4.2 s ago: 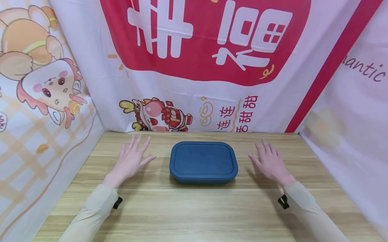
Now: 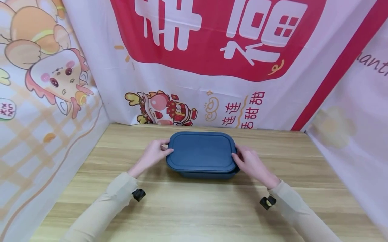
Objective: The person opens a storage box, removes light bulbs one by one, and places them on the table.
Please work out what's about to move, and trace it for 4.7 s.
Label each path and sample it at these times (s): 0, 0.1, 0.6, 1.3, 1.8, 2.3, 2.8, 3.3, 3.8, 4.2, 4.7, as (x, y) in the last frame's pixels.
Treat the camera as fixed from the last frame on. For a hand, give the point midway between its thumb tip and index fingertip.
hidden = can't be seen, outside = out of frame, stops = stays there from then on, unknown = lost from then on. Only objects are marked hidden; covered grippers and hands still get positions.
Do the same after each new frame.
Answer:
dark blue box lid: (201, 152) (200, 152) (189, 153) (171, 157) (157, 160) (141, 162) (131, 166) (128, 173) (128, 179) (131, 180) (132, 181)
left hand: (169, 145) (168, 145) (158, 146) (139, 149) (123, 150) (109, 154) (99, 157) (95, 164) (97, 168) (100, 169) (101, 170)
right hand: (230, 149) (228, 150) (220, 152) (202, 159) (187, 162) (173, 163) (165, 168) (159, 177) (159, 186) (161, 187) (162, 189)

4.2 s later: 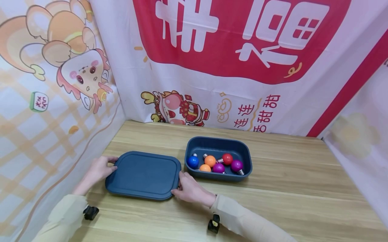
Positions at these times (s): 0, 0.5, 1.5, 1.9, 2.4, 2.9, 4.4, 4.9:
left hand: (115, 163) (117, 164) (117, 167) (117, 169) (123, 163) (141, 155) (184, 155) (186, 156)
right hand: (172, 183) (172, 185) (173, 183) (173, 183) (172, 185) (179, 180) (222, 159) (228, 159)

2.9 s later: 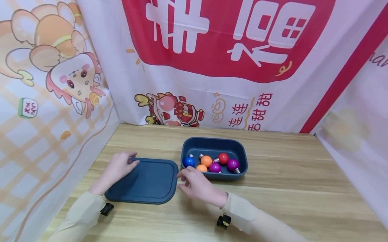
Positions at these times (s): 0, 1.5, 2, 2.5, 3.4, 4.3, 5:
purple light bulb: (233, 165) (233, 165) (233, 165) (230, 161) (228, 161) (229, 161) (234, 151)
left hand: (136, 157) (179, 156) (182, 157) (183, 157) unknown
right hand: (175, 182) (217, 158) (223, 159) (225, 161) (224, 162) (224, 160) (229, 150)

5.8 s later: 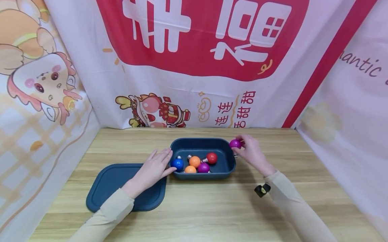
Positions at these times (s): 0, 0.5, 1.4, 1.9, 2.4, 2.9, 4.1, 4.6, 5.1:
purple light bulb: (235, 145) (243, 149) (247, 156) stops
right hand: (231, 143) (239, 147) (243, 154) stops

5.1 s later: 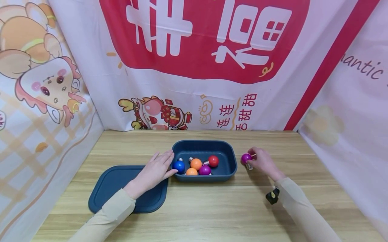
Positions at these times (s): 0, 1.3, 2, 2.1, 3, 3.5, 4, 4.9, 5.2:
right hand: (244, 156) (242, 158) (246, 158) (246, 159) (246, 159) (246, 160) (246, 159) (242, 151) (234, 150)

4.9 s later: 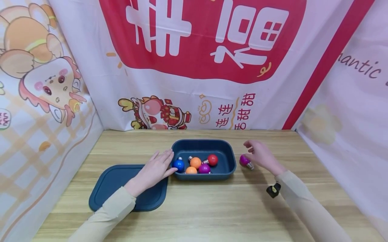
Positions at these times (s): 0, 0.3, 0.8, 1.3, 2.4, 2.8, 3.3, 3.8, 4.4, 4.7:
red light bulb: (212, 160) (212, 160) (212, 160) (212, 160) (212, 160) (213, 161) (218, 157) (225, 155) (233, 152) (240, 151)
right hand: (240, 150) (233, 149) (217, 151) (209, 156) (208, 161) (210, 160) (214, 157) (220, 155) (229, 153) (236, 152)

